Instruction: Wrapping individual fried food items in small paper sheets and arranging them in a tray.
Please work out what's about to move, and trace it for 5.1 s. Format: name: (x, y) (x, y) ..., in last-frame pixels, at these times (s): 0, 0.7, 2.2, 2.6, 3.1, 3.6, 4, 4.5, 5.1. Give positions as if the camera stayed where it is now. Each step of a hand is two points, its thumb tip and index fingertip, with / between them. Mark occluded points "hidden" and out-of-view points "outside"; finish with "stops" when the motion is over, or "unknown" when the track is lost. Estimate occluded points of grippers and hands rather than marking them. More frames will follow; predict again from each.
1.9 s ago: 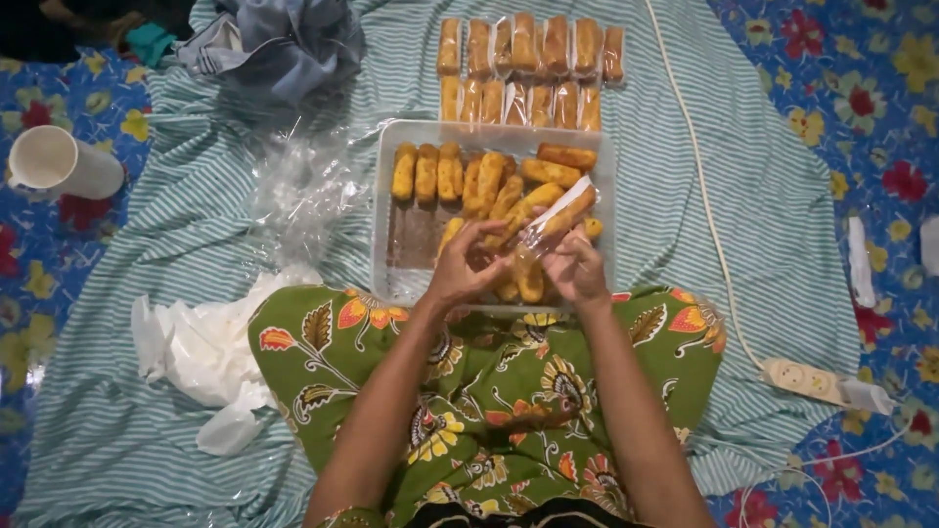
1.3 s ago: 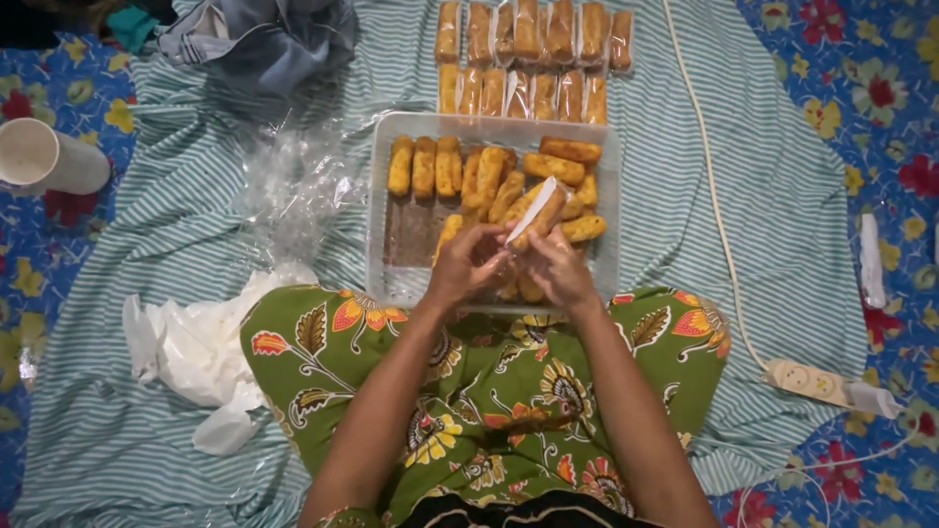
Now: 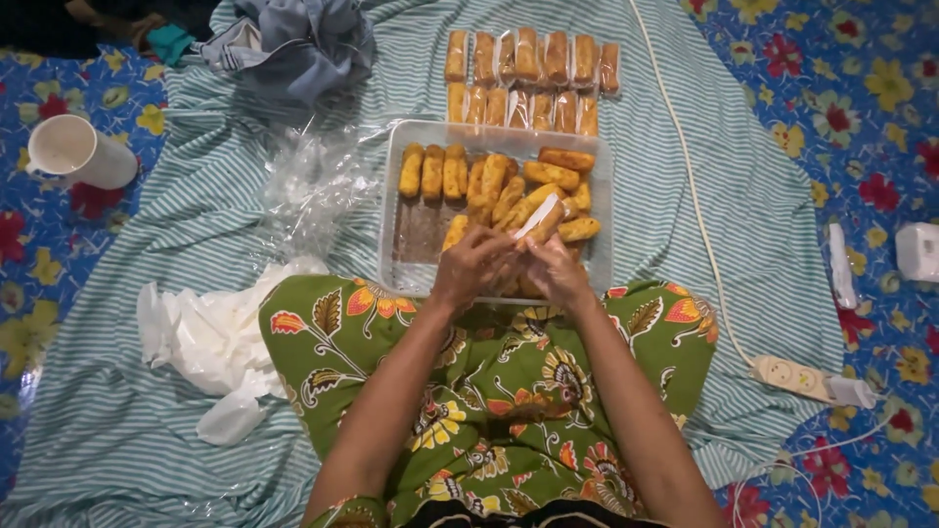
fried snack in clear wrapper with white paper: (540, 221) (544, 215) (589, 205) (670, 342) (708, 415) (619, 199) (566, 211) (550, 207) (545, 210)
left hand: (513, 254)/(515, 246) (512, 254)/(514, 241) (466, 217)/(462, 199) (492, 228)/(485, 215) (492, 230)/(488, 223) (489, 230)/(485, 208) (494, 230)/(494, 222) (517, 246)/(511, 215) (508, 244)/(515, 230)
right hand: (526, 243)/(532, 219) (536, 231)/(540, 213) (597, 212)/(575, 200) (682, 315)/(606, 267) (705, 343)/(623, 268) (611, 230)/(600, 182) (560, 223)/(554, 212) (532, 250)/(546, 209) (522, 247)/(541, 212)

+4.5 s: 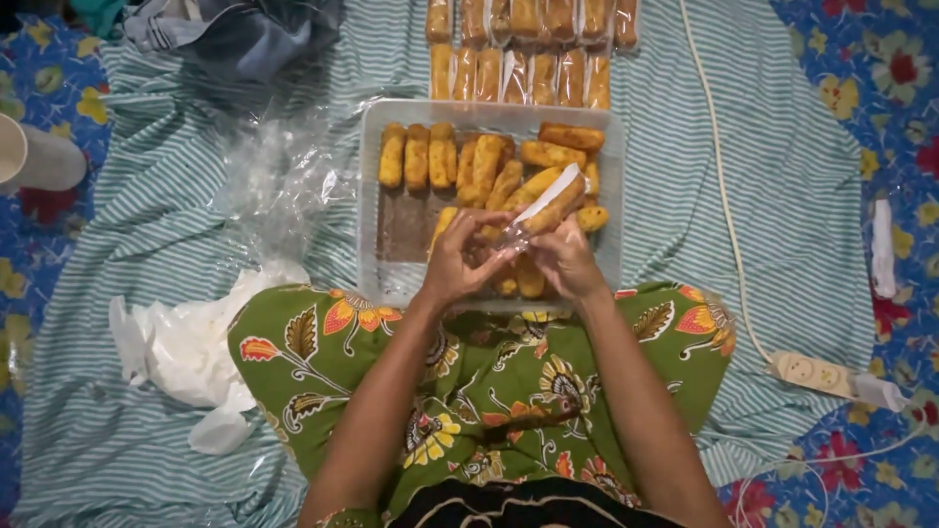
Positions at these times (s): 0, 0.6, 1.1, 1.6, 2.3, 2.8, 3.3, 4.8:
fried snack in clear wrapper with white paper: (552, 202) (545, 207) (543, 218) (553, 225) (555, 210) (567, 205) (540, 214) (559, 209)
left hand: (512, 253)/(505, 217) (503, 247)/(510, 234) (511, 255)/(522, 258) (512, 262)/(520, 265) (511, 252)/(505, 244) (507, 249)/(501, 256) (507, 248)/(504, 242) (501, 246)/(498, 242)
right hand: (531, 248)/(548, 198) (519, 250)/(541, 206) (521, 257)/(544, 219) (515, 256)/(552, 222) (512, 253)/(556, 219) (530, 235)/(567, 208) (501, 264)/(533, 216) (522, 253)/(557, 223)

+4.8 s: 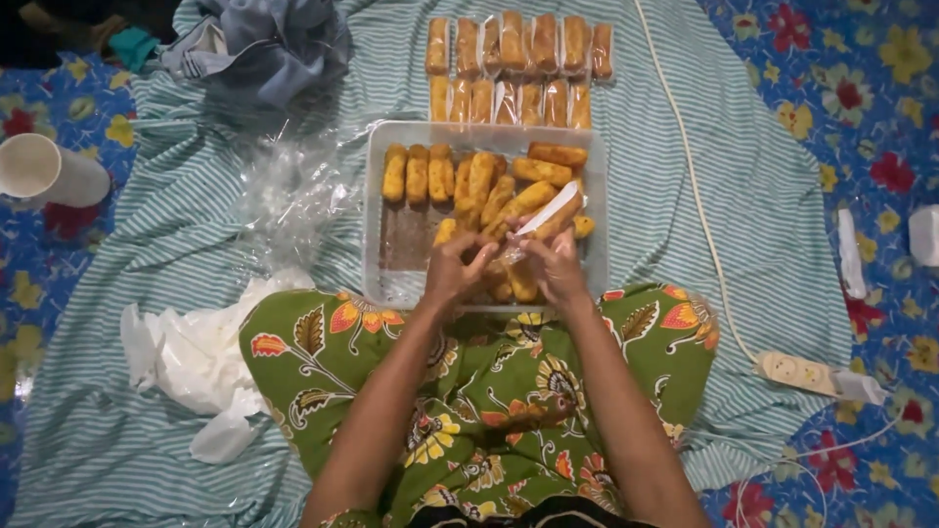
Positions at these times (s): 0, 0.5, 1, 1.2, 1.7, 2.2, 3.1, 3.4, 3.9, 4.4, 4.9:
fried snack in clear wrapper with white paper: (550, 214) (547, 209) (545, 213) (545, 216) (543, 223) (535, 222) (531, 216) (526, 217) (516, 229) stops
left hand: (498, 250)/(494, 247) (509, 256)/(506, 237) (509, 261)/(512, 242) (511, 263)/(516, 252) (511, 272)/(520, 272) (519, 277)/(519, 275) (510, 262)/(517, 256) (506, 257)/(514, 251) (512, 263)/(515, 254) (508, 266)/(505, 230) (504, 261)/(504, 242)
right hand: (517, 253)/(548, 225) (508, 243)/(541, 211) (508, 245)/(541, 216) (506, 247)/(540, 218) (526, 232)/(544, 225) (539, 220)/(534, 225) (529, 223)/(513, 209) (512, 224)/(504, 203) (506, 242)/(492, 226) (503, 261)/(503, 238) (500, 260)/(502, 234)

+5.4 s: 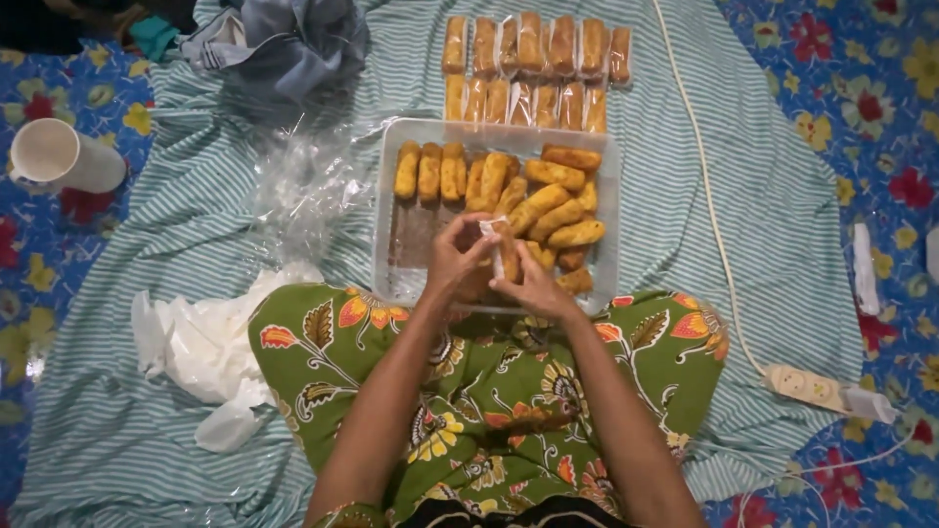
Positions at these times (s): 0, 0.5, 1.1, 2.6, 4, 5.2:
left hand: (503, 240)/(491, 214) (494, 224)/(493, 217) (478, 232)/(489, 227) (485, 231)/(475, 236) (479, 230)/(480, 229) (491, 233)/(489, 223)

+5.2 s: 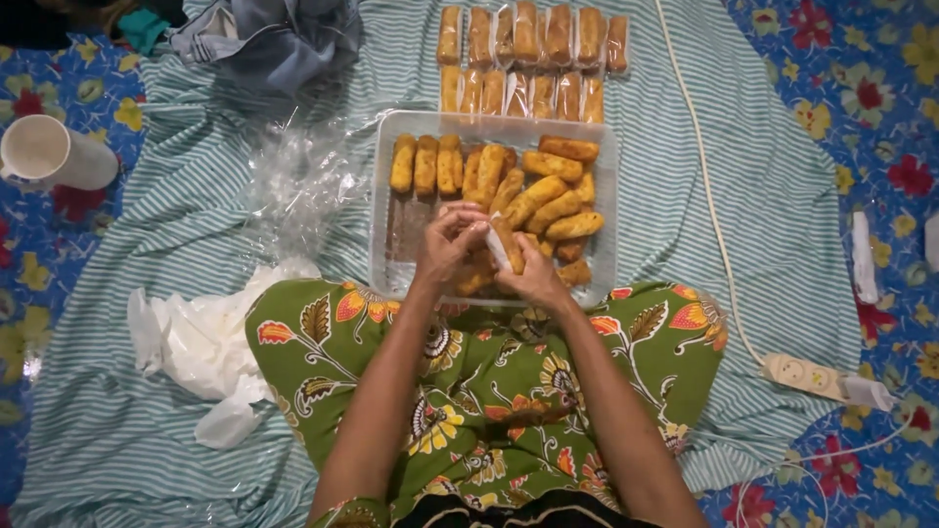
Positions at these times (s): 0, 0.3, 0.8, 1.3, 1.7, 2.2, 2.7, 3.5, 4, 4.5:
right hand: (495, 284)/(500, 247) (492, 281)/(497, 243) (494, 281)/(501, 243) (497, 281)/(506, 246) (496, 286)/(502, 251) (495, 285)/(502, 245) (495, 283)/(505, 241) (497, 280)/(509, 234) (498, 281)/(514, 221) (498, 276)/(514, 213)

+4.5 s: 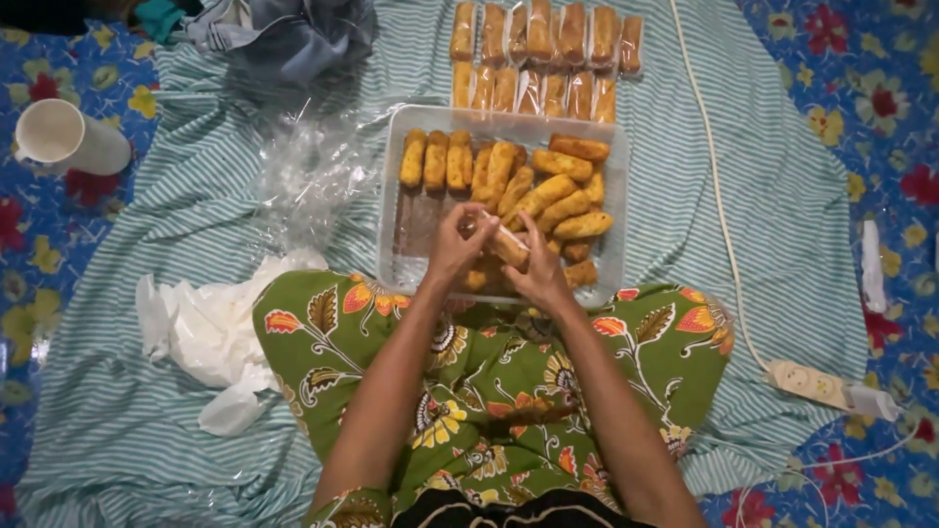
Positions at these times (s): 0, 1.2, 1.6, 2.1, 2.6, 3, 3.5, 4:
fried snack in clear wrapper with white paper: (505, 242) (505, 240) (512, 248) (508, 247) (501, 241) (501, 243) (522, 198) (519, 76)
left hand: (497, 220)/(483, 206) (471, 216)/(474, 208) (491, 228)/(492, 215) (492, 226)/(491, 217) (490, 215)/(493, 208) (486, 217)/(488, 208) (484, 212)/(483, 207) (500, 224)/(499, 218)
right hand: (502, 274)/(520, 211) (499, 271)/(508, 229) (503, 273)/(511, 239) (493, 268)/(508, 236) (497, 258)/(503, 233) (501, 263)/(508, 231) (524, 208)/(524, 188) (515, 86)/(527, 83)

